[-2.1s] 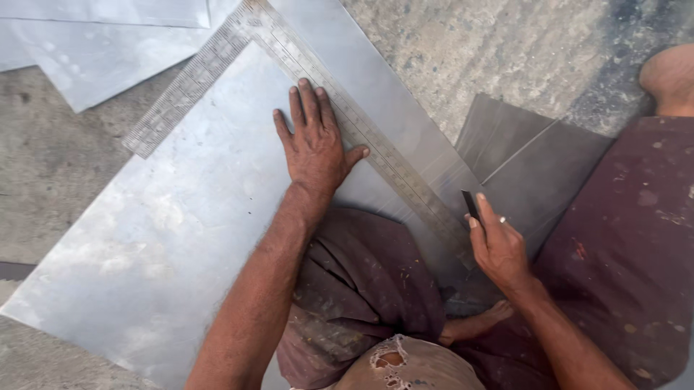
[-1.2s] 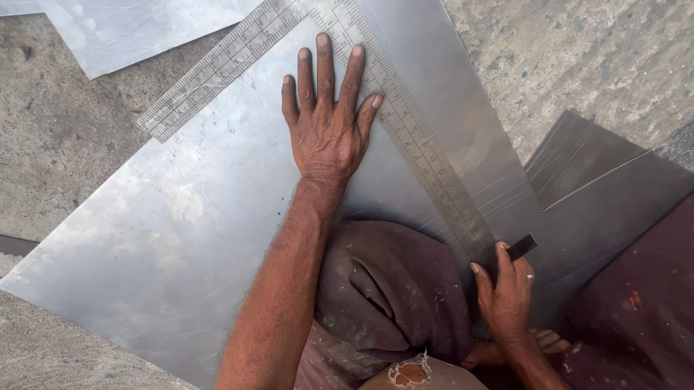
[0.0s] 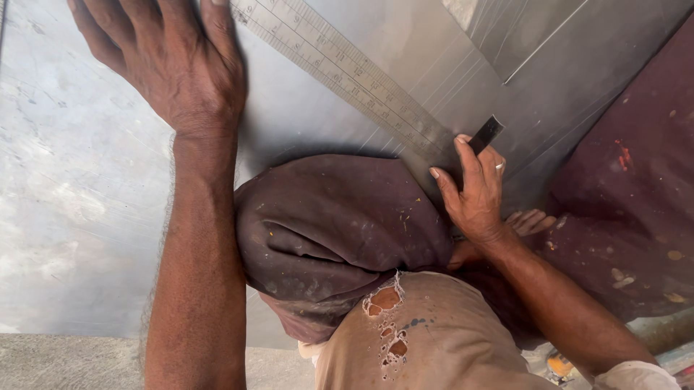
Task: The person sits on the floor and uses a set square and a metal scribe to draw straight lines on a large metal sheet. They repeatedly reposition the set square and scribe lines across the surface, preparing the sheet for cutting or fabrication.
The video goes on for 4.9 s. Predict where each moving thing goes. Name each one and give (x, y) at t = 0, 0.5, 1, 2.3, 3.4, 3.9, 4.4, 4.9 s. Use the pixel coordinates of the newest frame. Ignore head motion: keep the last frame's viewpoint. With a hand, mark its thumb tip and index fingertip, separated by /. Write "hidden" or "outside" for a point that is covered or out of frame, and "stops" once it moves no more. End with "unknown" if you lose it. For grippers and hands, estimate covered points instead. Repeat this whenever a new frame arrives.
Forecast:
L-shaped steel set square: (284, 24) (295, 34) (295, 36) (271, 5) outside outside outside outside
flat black metal scribe: (484, 136) (486, 133) (481, 134) (479, 129) (486, 124) (487, 124) (482, 124) (479, 117)
left hand: outside (214, 2)/outside (213, 3)/outside outside outside outside outside (305, 31)/outside
right hand: (435, 172)/(459, 141) (438, 169)/(459, 139) (437, 171)/(455, 142) (438, 165)/(455, 137) (443, 163)/(463, 132) (443, 163)/(462, 133) (441, 163)/(460, 133) (443, 154)/(460, 124)

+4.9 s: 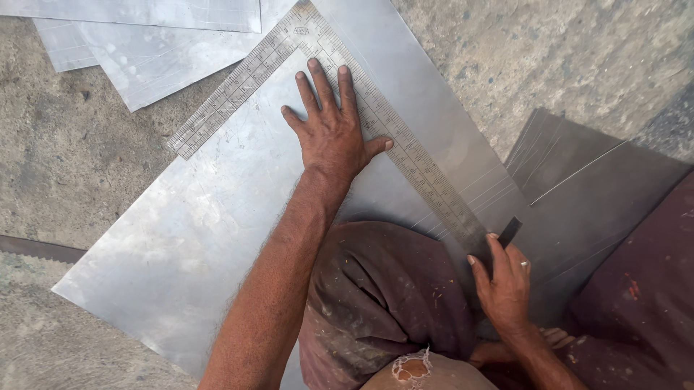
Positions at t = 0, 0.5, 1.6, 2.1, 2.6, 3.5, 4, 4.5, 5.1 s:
L-shaped steel set square: (369, 103) (384, 105) (384, 107) (365, 103) (358, 111) (369, 122) (370, 120) (368, 142) (369, 150)
flat black metal scribe: (507, 234) (436, 52) (377, 68) (508, 227) (498, 246) (511, 254) (512, 253) (503, 255) (497, 256)
left hand: (391, 146)/(343, 72) (400, 140)/(353, 63) (400, 141)/(353, 64) (387, 147)/(337, 69) (366, 132)/(333, 85) (371, 138)/(338, 92) (372, 137)/(336, 91) (355, 136)/(315, 100) (348, 135)/(302, 102)
right hand: (474, 258)/(491, 236) (442, 69)/(442, 66) (407, 105)/(392, 73) (506, 246)/(514, 221) (468, 267)/(484, 243) (471, 273)/(491, 251) (470, 273)/(490, 250) (462, 276)/(483, 253) (456, 278)/(477, 253)

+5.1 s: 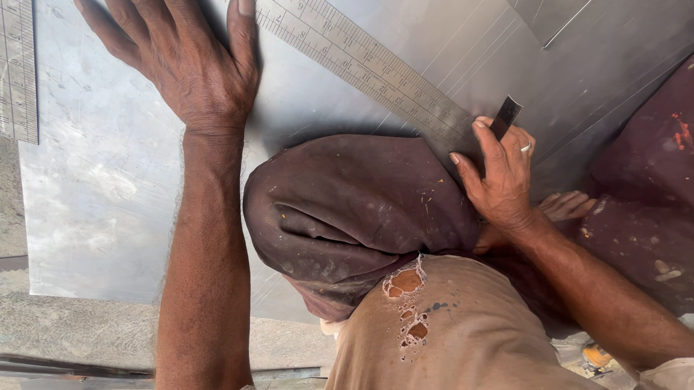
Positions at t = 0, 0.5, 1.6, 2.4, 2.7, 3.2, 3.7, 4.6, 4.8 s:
L-shaped steel set square: (291, 15) (292, 18) outside outside outside outside outside outside outside
flat black metal scribe: (503, 119) (502, 119) (505, 111) (511, 108) (511, 109) (495, 115) (490, 115) (512, 43) outside
left hand: outside (245, 6)/outside outside outside outside outside (276, 36)/outside (302, 29)/outside (313, 18)/outside
right hand: (453, 158)/(476, 124) (454, 158)/(475, 126) (460, 149)/(479, 118) (465, 148)/(485, 117) (465, 148)/(484, 117) (454, 153)/(472, 123) (451, 153)/(469, 122) (506, 76)/(516, 35) outside

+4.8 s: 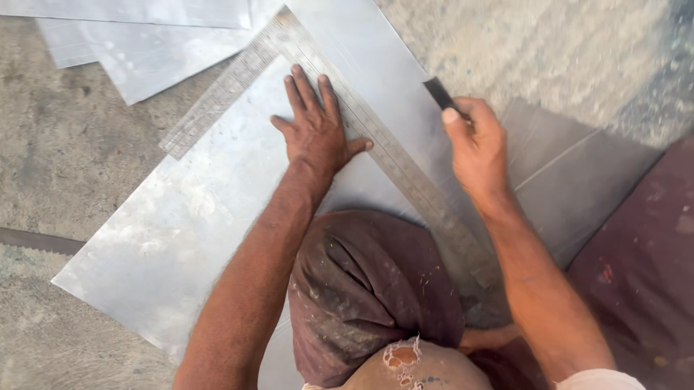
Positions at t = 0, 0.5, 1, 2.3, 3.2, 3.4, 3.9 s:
flat black metal scribe: (444, 99) (315, 15) (305, 12) hidden (496, 235) (488, 243) (487, 252)
left hand: (372, 146)/(321, 77) (379, 144)/(332, 74) (379, 145)/(334, 74) (365, 148)/(314, 74) (341, 125)/(319, 93) stops
right hand: (449, 113)/(446, 105) (334, 45)/(323, 5) (328, 45)/(311, 3) (456, 360)/(449, 330) (471, 258)/(484, 237) (457, 270)/(476, 243) (458, 279)/(473, 251)

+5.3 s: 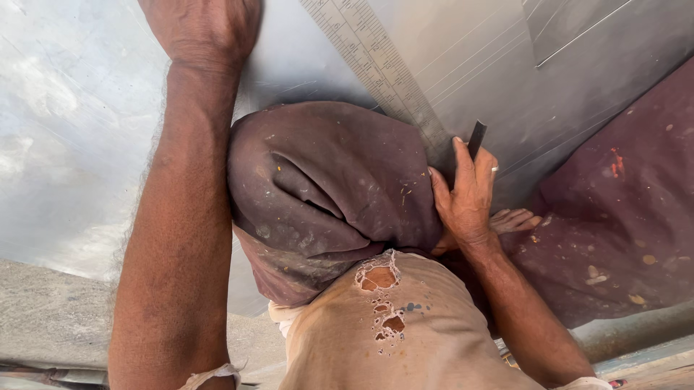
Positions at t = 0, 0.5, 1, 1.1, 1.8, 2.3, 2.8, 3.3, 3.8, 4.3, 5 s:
L-shaped steel set square: (338, 11) (344, 18) outside outside outside outside outside outside outside outside outside
flat black metal scribe: (475, 141) (475, 138) (472, 136) (472, 135) (474, 135) (476, 135) (476, 135) (467, 139) (463, 137) (466, 134) (464, 129)

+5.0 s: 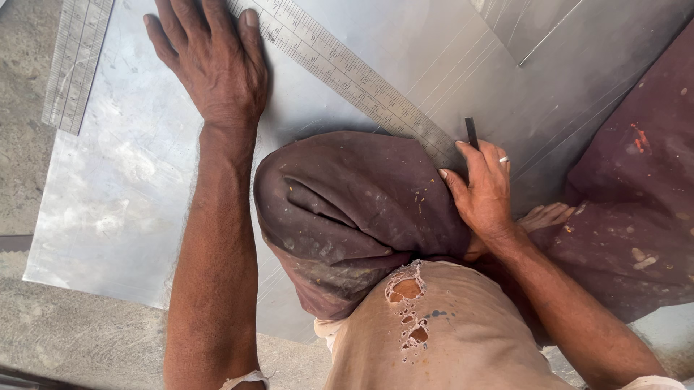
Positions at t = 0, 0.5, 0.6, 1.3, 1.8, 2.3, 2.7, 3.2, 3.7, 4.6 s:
L-shaped steel set square: (276, 17) (286, 23) (287, 23) outside outside outside outside (297, 3) outside outside
flat black metal scribe: (472, 134) (470, 128) (469, 129) outside outside outside outside (447, 115) (537, 126) outside
left hand: (251, 13)/outside (306, 61)/outside (305, 60)/outside (323, 48)/outside (325, 40)/outside (326, 41)/outside (326, 41)/outside (326, 44)/outside (240, 72)/(175, 48) (182, 301)/(200, 302)
right hand: (442, 173)/(459, 144) (441, 170)/(458, 140) (441, 170)/(458, 140) outside outside outside outside (470, 134)/(448, 107) (533, 143)/(537, 123) outside

